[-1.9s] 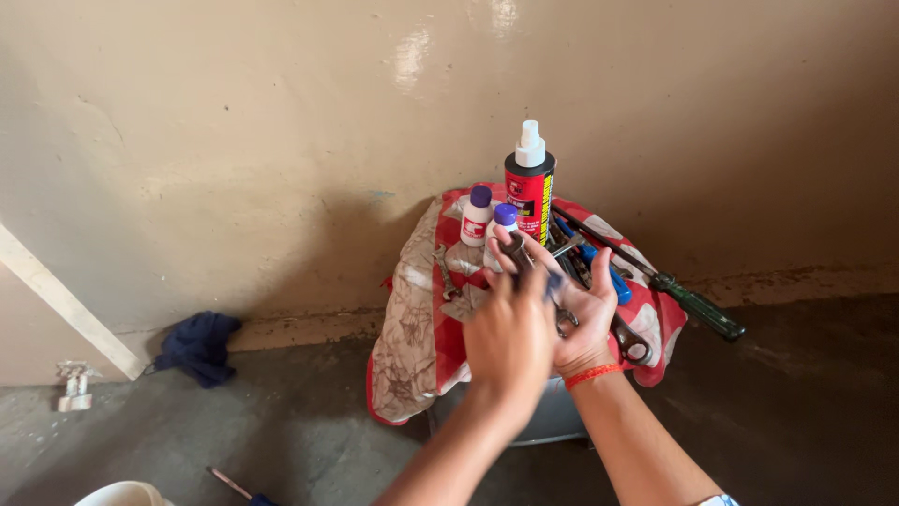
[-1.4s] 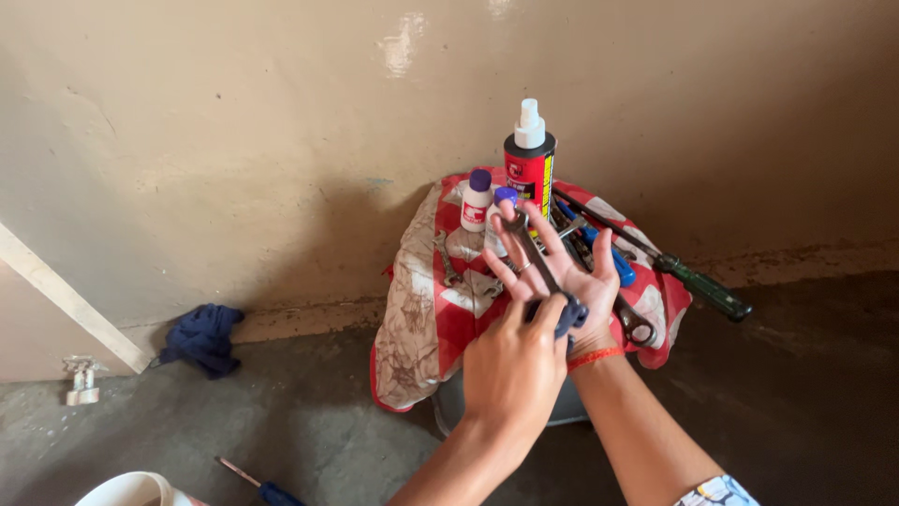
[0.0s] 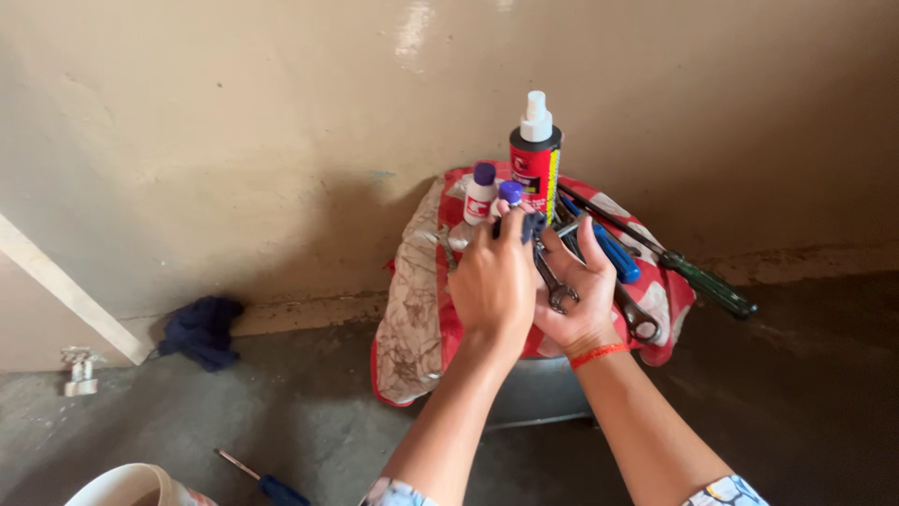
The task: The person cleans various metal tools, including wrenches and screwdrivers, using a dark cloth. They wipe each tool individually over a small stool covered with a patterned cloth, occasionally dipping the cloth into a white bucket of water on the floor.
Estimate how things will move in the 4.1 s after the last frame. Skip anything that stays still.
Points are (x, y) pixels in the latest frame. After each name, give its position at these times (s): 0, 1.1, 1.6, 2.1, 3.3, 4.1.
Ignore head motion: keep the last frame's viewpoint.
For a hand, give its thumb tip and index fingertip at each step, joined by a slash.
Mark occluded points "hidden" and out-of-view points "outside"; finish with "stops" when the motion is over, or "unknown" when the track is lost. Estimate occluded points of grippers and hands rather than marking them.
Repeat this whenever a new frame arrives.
dark metal wrench: (542, 267) (537, 283) (532, 280) (536, 279) (533, 256) (524, 277)
dark wiping cloth: (523, 228) (518, 238) (500, 220) (508, 245) (532, 303) (506, 225)
left hand: (532, 247)/(522, 215) (518, 244)/(509, 221) (503, 232)/(491, 209) (514, 260)/(506, 233) (541, 318)/(540, 287) (514, 238)/(508, 211)
right hand: (593, 216)/(528, 211) (528, 263)/(516, 218) (524, 271)/(509, 224) (529, 265)/(516, 216) (569, 234)/(522, 209) (527, 256)/(513, 224)

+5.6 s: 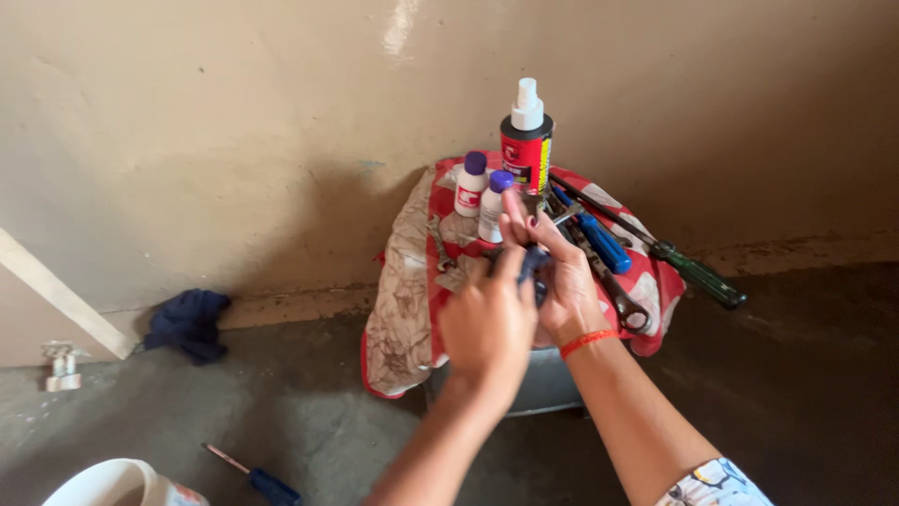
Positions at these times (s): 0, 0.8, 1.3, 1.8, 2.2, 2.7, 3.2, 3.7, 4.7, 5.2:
dark metal wrench: (537, 245) (543, 245) (543, 253) (539, 245) (538, 250) (531, 241) (523, 237) (516, 251) (507, 268) (518, 259)
dark wiping cloth: (524, 266) (523, 283) (531, 293) (513, 283) (493, 272) (514, 274) (516, 263) (511, 286) (498, 213) (511, 204)
left hand: (526, 274)/(518, 254) (528, 296)/(518, 263) (533, 295)/(529, 270) (516, 300)/(507, 269) (500, 291)/(492, 260) (520, 284)/(515, 254) (521, 283)/(517, 247) (515, 299)/(511, 269) (495, 223)/(488, 199) (515, 220)/(508, 185)
right hand: (533, 224)/(525, 192) (551, 215)/(543, 178) (552, 216)/(545, 179) (550, 214)/(543, 177) (547, 217)/(539, 177) (554, 210)/(512, 185) (539, 214)/(502, 192) (531, 211)/(489, 192) (526, 218)/(498, 206) (533, 220)/(501, 213)

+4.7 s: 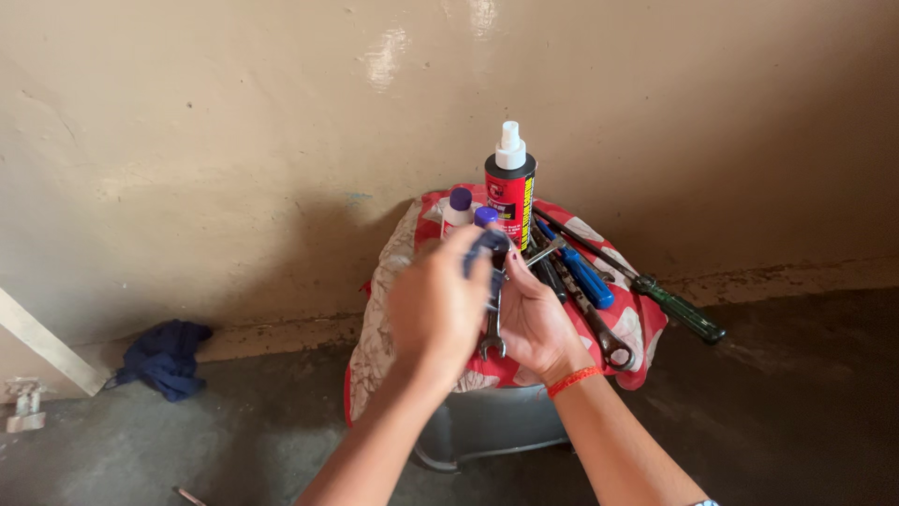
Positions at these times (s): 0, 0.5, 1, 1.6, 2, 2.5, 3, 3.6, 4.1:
dark metal wrench: (494, 302) (505, 292) (520, 292) (526, 284) (538, 285) (540, 290) (541, 287) stops
dark wiping cloth: (486, 250) (498, 240) (510, 274) (480, 320) (499, 318) (496, 344) (503, 352) (509, 357) (512, 333)
left hand: (483, 261)/(476, 236) (503, 256)/(496, 220) (513, 285)/(509, 255) (481, 338)/(478, 307) (503, 333)/(501, 300) (506, 364)/(501, 328) (503, 353)/(494, 325) (513, 358)/(504, 333) (519, 341)/(508, 315)
right hand: (514, 253)/(485, 240) (521, 254)/(489, 246) (539, 249)/(509, 220) (564, 243)/(524, 212) (571, 245)/(527, 213) (587, 248)/(546, 213) (583, 248)/(545, 217) (575, 246)/(536, 221) (572, 242)/(508, 211)

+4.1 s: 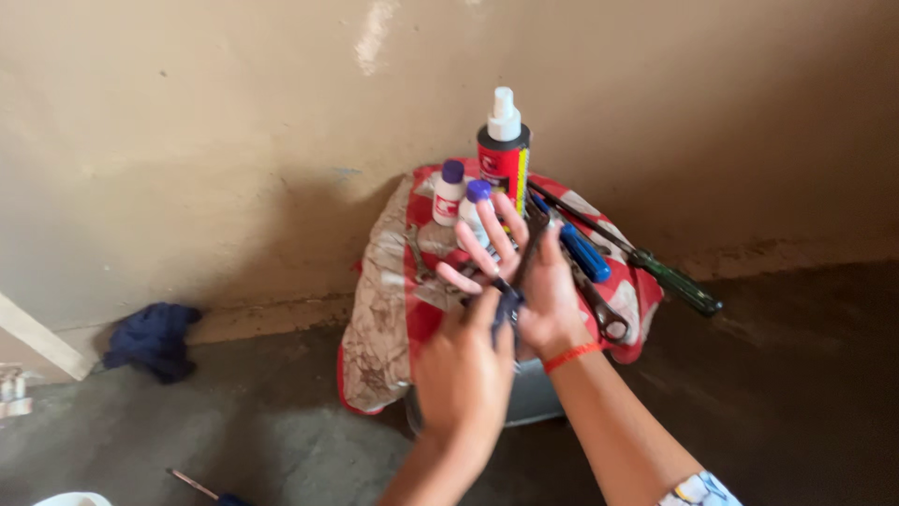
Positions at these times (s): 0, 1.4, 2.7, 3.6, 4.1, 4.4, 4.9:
dark metal wrench: (527, 256) (504, 291) (499, 266) (492, 257) (498, 251) (499, 250) (492, 261)
dark wiping cloth: (501, 309) (491, 252) (494, 309) (473, 304) (469, 267) (482, 211) (482, 297)
left hand: (508, 316)/(498, 290) (492, 264)/(482, 236) (506, 319)/(501, 289) (500, 307)/(485, 310) (468, 263)/(452, 240) (488, 222)/(476, 193) (488, 306)/(478, 278)
right hand: (563, 215)/(497, 184) (509, 228)/(486, 191) (515, 221)/(492, 193) (499, 239)/(499, 190) (514, 239)/(505, 190) (532, 224)/(495, 214) (511, 225)/(495, 197)

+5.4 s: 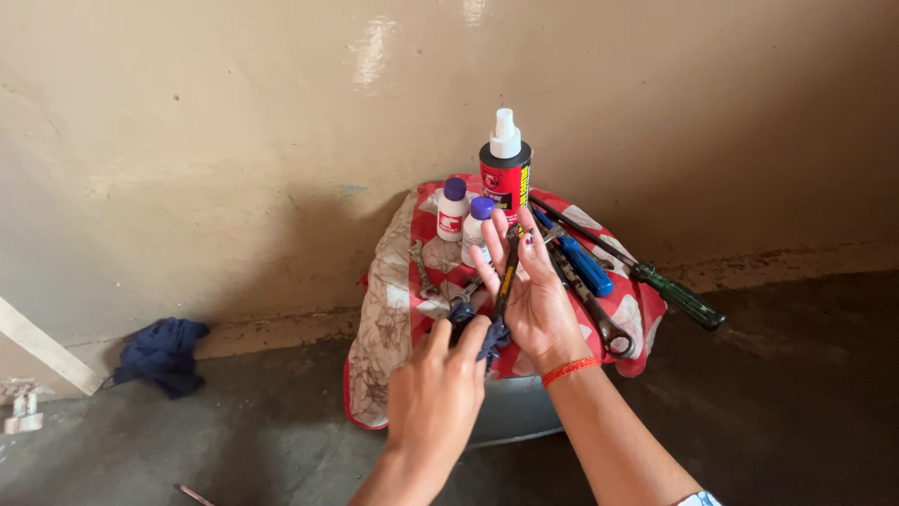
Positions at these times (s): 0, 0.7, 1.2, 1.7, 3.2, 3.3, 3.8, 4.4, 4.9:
dark wiping cloth: (478, 329) (475, 314) (492, 291) (503, 282) (478, 329) (484, 327) (494, 234) (491, 310) (486, 327)
left hand: (482, 361)/(479, 318) (470, 322)/(461, 300) (502, 306)/(493, 275) (511, 296)/(506, 261) (496, 313)/(486, 318) (502, 309)/(486, 306) (500, 240)/(488, 226) (498, 322)/(491, 289) (485, 350)/(487, 317)
right hand: (529, 237)/(521, 207) (537, 238)/(530, 205) (546, 237)/(512, 210) (537, 238)/(510, 214) (520, 247)/(512, 210) (512, 250)/(508, 210) (522, 245)/(499, 214) (520, 245)/(503, 213) (543, 234)/(522, 204)

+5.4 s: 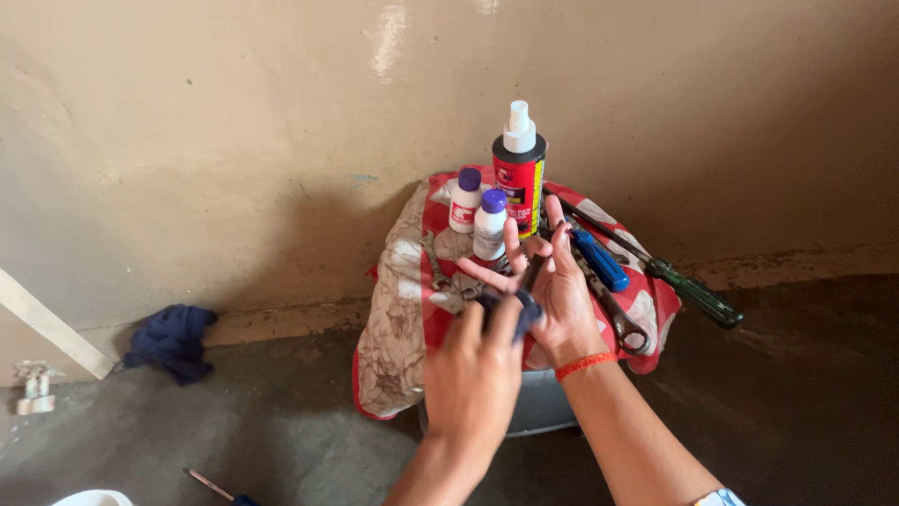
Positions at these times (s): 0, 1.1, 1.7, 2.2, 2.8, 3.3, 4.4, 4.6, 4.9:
dark metal wrench: (532, 273) (520, 267) (537, 265) (541, 288) (546, 250) hidden hidden hidden hidden
dark wiping cloth: (508, 312) (507, 300) (505, 313) (463, 278) (463, 282) (465, 281) (223, 492) stops
screwdriver with dark blue handle: (233, 498) (233, 498) (233, 498) (233, 498) (233, 498) (233, 498) (199, 482) (205, 492) (227, 461)
left hand: (509, 333)/(502, 296) (518, 319)/(511, 290) (516, 320)/(508, 300) (457, 247)/(455, 249) (457, 263)/(452, 259) (460, 261)/(453, 258) (221, 495)/(213, 497) (225, 491)/(214, 494) (210, 475)/(201, 476)
right hand: (573, 228)/(551, 199) (558, 224)/(520, 197) (559, 229)/(548, 199) (551, 262)/(563, 224) (555, 231)/(544, 198) (554, 243)/(546, 215) outside/(261, 474) (282, 500)/(261, 470) (273, 469)/(278, 438)

